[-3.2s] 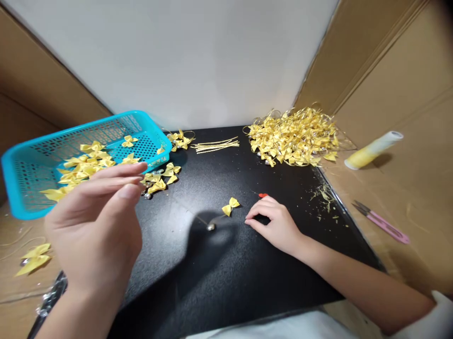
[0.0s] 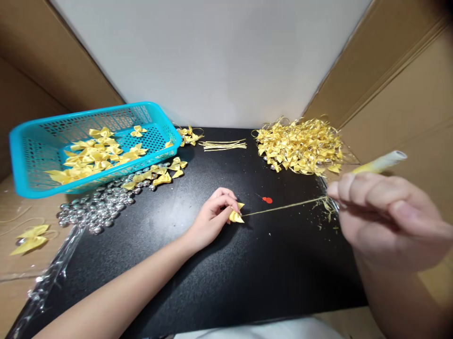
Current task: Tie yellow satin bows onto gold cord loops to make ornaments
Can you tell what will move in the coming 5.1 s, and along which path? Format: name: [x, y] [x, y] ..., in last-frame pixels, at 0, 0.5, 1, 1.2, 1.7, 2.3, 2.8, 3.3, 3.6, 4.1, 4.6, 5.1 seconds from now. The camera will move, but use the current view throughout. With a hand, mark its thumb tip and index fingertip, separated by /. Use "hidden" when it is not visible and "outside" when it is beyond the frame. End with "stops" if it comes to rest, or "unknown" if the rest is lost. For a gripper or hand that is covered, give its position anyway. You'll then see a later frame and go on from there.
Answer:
yellow satin bow: [236, 214] [242, 216] [244, 219] [244, 219] [243, 219] [243, 218] [242, 219] [242, 217] [245, 211] stops
yellow thread with needle: [285, 207] [257, 218] [250, 219] [249, 219] hidden hidden hidden hidden hidden hidden [271, 213] [272, 213]
left hand: [238, 206]/[238, 215] [247, 218]/[245, 216] [249, 228]/[253, 218] [248, 228]/[254, 218] [248, 227]/[255, 218] [247, 227]/[256, 216] [247, 226]/[258, 218] [245, 224]/[255, 208] [243, 221]/[240, 206] [240, 216]/[242, 217] stops
right hand: [385, 200]/[381, 227] [267, 216]/[278, 232] [253, 222]/[263, 236] [252, 222]/[262, 236] [253, 223]/[263, 235] [252, 223]/[262, 235] [252, 222]/[255, 236] [248, 220]/[250, 232] [251, 215]/[249, 227] [250, 218]/[246, 227] stops

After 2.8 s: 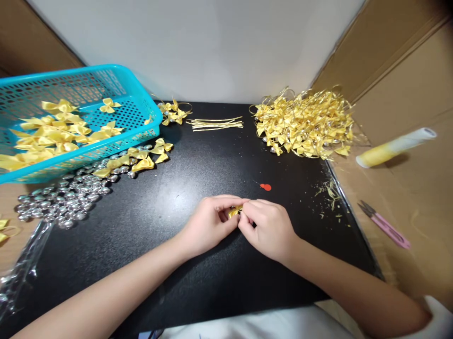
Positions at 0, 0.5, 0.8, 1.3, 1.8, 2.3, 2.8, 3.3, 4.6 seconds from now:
yellow satin bow: [236, 211] [235, 208] [238, 202] [239, 201] [239, 200] [240, 200] [240, 198] [242, 199] [244, 201]
left hand: [241, 217]/[254, 207] [240, 215]/[251, 196] [237, 212]/[233, 196] [233, 207]/[235, 209] [235, 208]/[235, 210] [235, 209]/[235, 211] [234, 211]/[235, 215] [234, 211]/[238, 213] [233, 210]/[240, 212]
right hand: [247, 212]/[250, 227] [243, 210]/[244, 223] [246, 206]/[243, 218] [245, 209]/[240, 219] [245, 208]/[238, 217] [245, 208]/[238, 217] [245, 209]/[237, 220] [246, 209]/[237, 218] [242, 209]/[239, 212]

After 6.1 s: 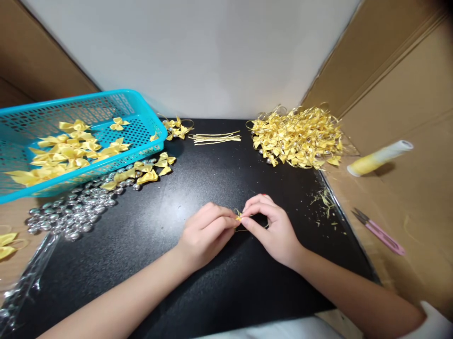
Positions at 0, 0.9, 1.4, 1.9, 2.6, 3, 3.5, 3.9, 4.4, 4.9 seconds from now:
yellow satin bow: [239, 219] [235, 221] [237, 224] [235, 226] [234, 213] [235, 216] [210, 199] [214, 204] [237, 231] [244, 267]
small silver bell: hidden hidden hidden hidden hidden [233, 218] [204, 196] [217, 212] [235, 233] [243, 273]
yellow thread with needle: [241, 230] [237, 212] [238, 211] [239, 212] [302, 184] [300, 182] [261, 179] [262, 181] [276, 193] [279, 210]
left hand: [235, 223]/[238, 227] [234, 229]/[236, 234] [235, 227]/[240, 232] [235, 224]/[237, 229] [225, 214]/[229, 219] [233, 218]/[234, 220] [209, 198]/[207, 197] [217, 204]/[217, 200] [238, 236]/[241, 226] [243, 272]/[249, 278]
right hand: [242, 217]/[243, 223] [239, 224]/[240, 232] [241, 217]/[244, 226] [238, 218]/[239, 226] [416, 146]/[410, 154] [409, 146]/[413, 150] [329, 153]/[328, 161] [324, 154]/[324, 162] [330, 154]/[330, 161] [328, 155]/[329, 162]

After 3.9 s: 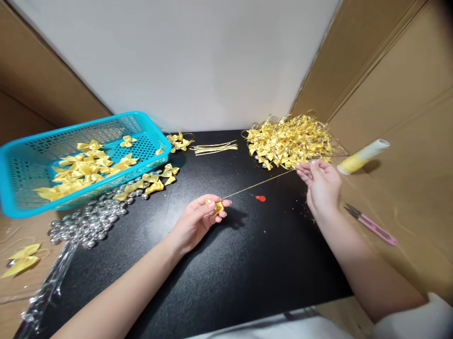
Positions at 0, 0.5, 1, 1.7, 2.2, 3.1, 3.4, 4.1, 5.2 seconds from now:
yellow satin bow: [216, 206] [237, 229] [246, 261] [248, 249] [247, 259] [252, 254] [252, 253] [246, 252] [245, 252]
small silver bell: [219, 213] [236, 231] [245, 266] hidden hidden hidden hidden hidden [245, 256]
yellow thread with needle: [258, 184] [272, 194] [276, 210] [259, 200] [232, 191] stops
left hand: [218, 205]/[219, 203] [238, 233]/[241, 225] [245, 265]/[250, 271] [248, 262]/[257, 258] [245, 259]/[241, 264] [248, 262]/[247, 259] [252, 265]/[250, 253] [259, 267]/[254, 242] [215, 206]/[214, 198]
right hand: [312, 156]/[313, 163] [318, 156]/[319, 162] [316, 157]/[318, 163] [263, 136]/[264, 138] [226, 145]/[224, 145] [222, 156]/[225, 153] [226, 148]/[225, 148] [231, 140]/[227, 142] [245, 190]/[242, 195]

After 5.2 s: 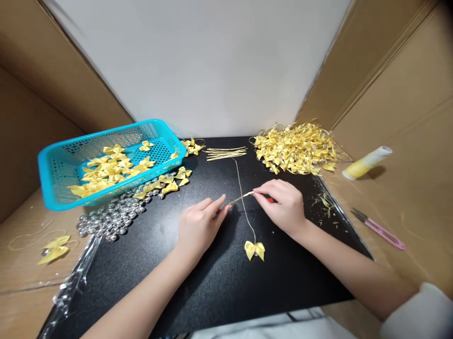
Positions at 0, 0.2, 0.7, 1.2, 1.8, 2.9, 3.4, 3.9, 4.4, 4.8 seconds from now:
gold cord piece: [241, 197] [244, 204] [240, 207] [242, 215] [245, 223] [248, 226] [245, 228] [247, 225] [250, 223] [252, 222]
left hand: [226, 206]/[225, 198] [228, 210]/[227, 213] [231, 207]/[227, 216] [235, 212]/[227, 203] [244, 220]/[234, 223] [248, 222]/[250, 225] [245, 222]/[247, 225] [245, 223]/[246, 226] [248, 251]/[247, 246] [251, 253]/[249, 250]
right hand: [255, 191]/[252, 196] [260, 200]/[256, 205] [248, 213]/[255, 215] [251, 219]/[259, 222] [252, 220]/[256, 220] [251, 217]/[256, 218] [246, 226]/[254, 213] [251, 217]/[248, 225] [254, 214]/[252, 223] [254, 215]/[252, 222]

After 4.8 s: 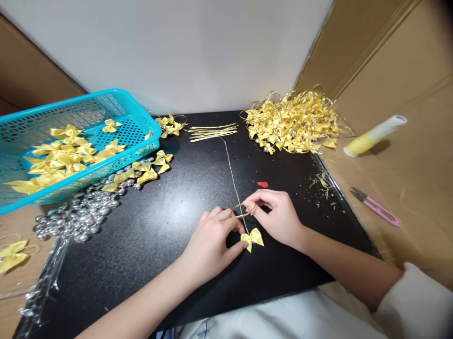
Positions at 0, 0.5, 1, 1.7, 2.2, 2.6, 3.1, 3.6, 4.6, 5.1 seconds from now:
yellow satin bow: [251, 239] [236, 210] [237, 209] [237, 209] [236, 209] [236, 207] [235, 212] [235, 216] [220, 201] [215, 194]
small silver bell: hidden hidden hidden hidden hidden [235, 206] [233, 208] [235, 211] [216, 195] hidden
yellow thread with needle: [234, 184] [234, 184] [234, 184] [234, 184] [234, 184] [234, 184] [234, 184] [229, 173] [246, 218] [254, 202]
gold cord piece: [243, 211] [243, 220] [243, 219] [246, 221] [245, 221] [241, 218] [235, 214] [234, 219] [222, 205] [217, 198]
left hand: [244, 242]/[242, 238] [235, 216]/[230, 214] [237, 213]/[227, 209] [243, 219]/[238, 216] [244, 219]/[237, 215] [240, 216]/[236, 215] [236, 216]/[235, 219] [236, 218]/[238, 223] [220, 203]/[221, 206] [218, 197]/[216, 200]
right hand: [246, 203]/[244, 211] [246, 206]/[244, 214] [244, 206]/[241, 215] [245, 206]/[243, 213] [244, 207]/[242, 213] [243, 207]/[241, 214] [241, 216]/[234, 207] [244, 211]/[246, 222] [280, 246]/[272, 255] [337, 212]/[328, 222]

